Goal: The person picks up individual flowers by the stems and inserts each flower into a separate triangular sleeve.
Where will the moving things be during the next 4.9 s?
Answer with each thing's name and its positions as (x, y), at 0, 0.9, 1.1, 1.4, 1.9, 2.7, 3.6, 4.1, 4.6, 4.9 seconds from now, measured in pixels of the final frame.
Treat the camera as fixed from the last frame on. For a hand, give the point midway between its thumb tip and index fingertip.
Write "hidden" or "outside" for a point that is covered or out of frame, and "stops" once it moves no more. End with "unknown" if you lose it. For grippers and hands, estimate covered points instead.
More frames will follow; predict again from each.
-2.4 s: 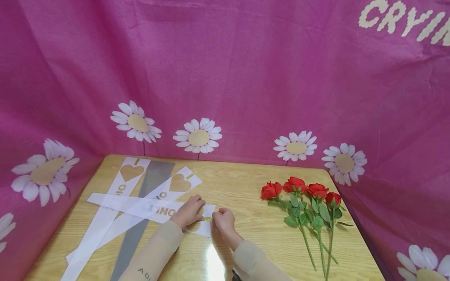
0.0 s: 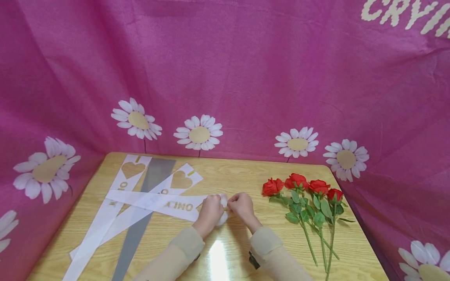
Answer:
white triangular flower sleeve with heart window: (172, 205) (176, 208) (178, 209) (180, 209) stops
red rose with leafy stem: (335, 213) (335, 213) (335, 213) (335, 213) (335, 213) (335, 213) (335, 203) (335, 201) (322, 197) (313, 192)
right hand: (232, 202) (241, 201) (243, 201) (244, 202) (294, 178) (332, 206) (333, 211) (336, 202) (323, 198) (314, 190)

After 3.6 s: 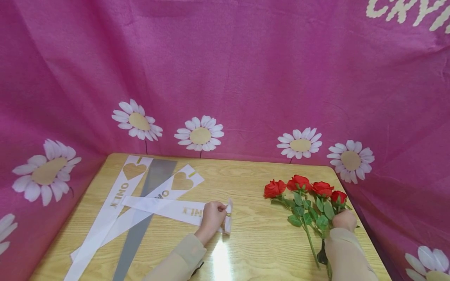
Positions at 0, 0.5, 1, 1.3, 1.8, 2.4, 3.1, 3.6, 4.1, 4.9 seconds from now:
red rose with leafy stem: (337, 208) (338, 206) (324, 202) (314, 198) (303, 183) (283, 175) (269, 180) (265, 185) (261, 190) (257, 193)
left hand: (229, 207) (229, 207) (229, 207) (230, 207) (230, 206) (233, 206) (236, 204) (236, 201) (236, 199) (237, 197)
right hand: (337, 214) (339, 205) (326, 201) (317, 193) (308, 176) (290, 168) (277, 173) (273, 182) (267, 188) (262, 191)

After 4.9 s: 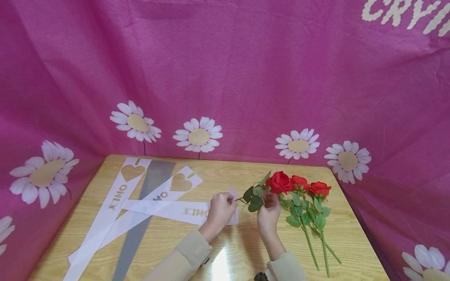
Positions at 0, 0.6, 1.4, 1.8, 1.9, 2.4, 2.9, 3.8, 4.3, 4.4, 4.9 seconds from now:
white triangular flower sleeve with heart window: (184, 211) (184, 214) (184, 215) (184, 216) (184, 216) (186, 214) (187, 214) (191, 213) (195, 211) (197, 210) (216, 203)
red rose with leafy stem: (257, 193) (253, 194) (248, 193) (247, 193) (247, 193) (246, 192) (246, 192) (247, 189) (248, 184) (248, 182) (244, 175)
left hand: (236, 197) (238, 194) (238, 191) (238, 190) (238, 190) (238, 188) (238, 188) (240, 183) (237, 176) (237, 175) (237, 166)
right hand: (260, 191) (255, 192) (250, 195) (248, 193) (248, 193) (249, 192) (250, 194) (255, 187) (261, 185) (261, 184) (261, 171)

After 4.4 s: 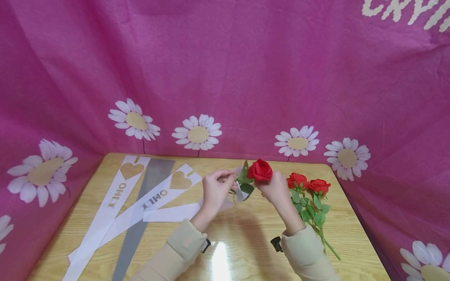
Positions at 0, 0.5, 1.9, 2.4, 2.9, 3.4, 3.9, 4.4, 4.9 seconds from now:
white triangular flower sleeve with heart window: (196, 208) (215, 201) (218, 201) (217, 199) (216, 197) (214, 197) (211, 196) (209, 195) (182, 196)
red rose with leafy stem: (247, 180) (243, 173) (238, 172) (239, 169) (239, 170) (236, 172) (226, 182) (224, 184) (223, 186)
left hand: (237, 173) (236, 164) (228, 165) (231, 166) (234, 163) (234, 163) (236, 161) stops
right hand: (260, 181) (260, 169) (255, 165) (254, 167) (256, 163) (250, 163) (245, 168) (239, 172) (237, 173)

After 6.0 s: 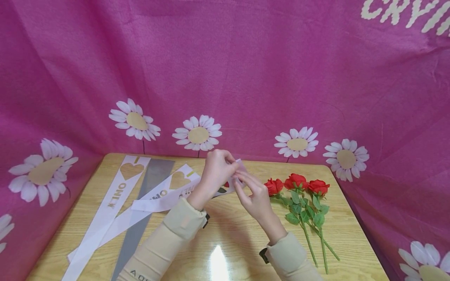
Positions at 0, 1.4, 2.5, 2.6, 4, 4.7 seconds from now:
white triangular flower sleeve with heart window: (184, 194) (192, 197) (199, 198) (199, 198) (241, 216) (247, 215)
red rose with leafy stem: (221, 189) (232, 195) (227, 189) (227, 187) (239, 176) (243, 176)
left hand: (238, 163) (250, 171) (219, 179) (219, 180) (233, 186) (240, 189)
right hand: (237, 178) (236, 197) (240, 197) (241, 197) (252, 171) (256, 174)

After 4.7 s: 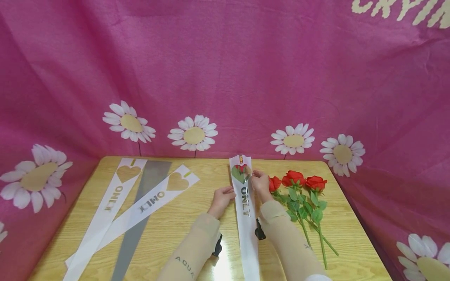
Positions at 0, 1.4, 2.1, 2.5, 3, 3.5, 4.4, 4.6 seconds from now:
left hand: (238, 188) (233, 187) (191, 179) (178, 181) (177, 183) (181, 183) (190, 189) (194, 191)
right hand: (253, 172) (252, 171) (211, 190) (203, 193) (195, 191) (194, 190) (192, 188) (197, 190)

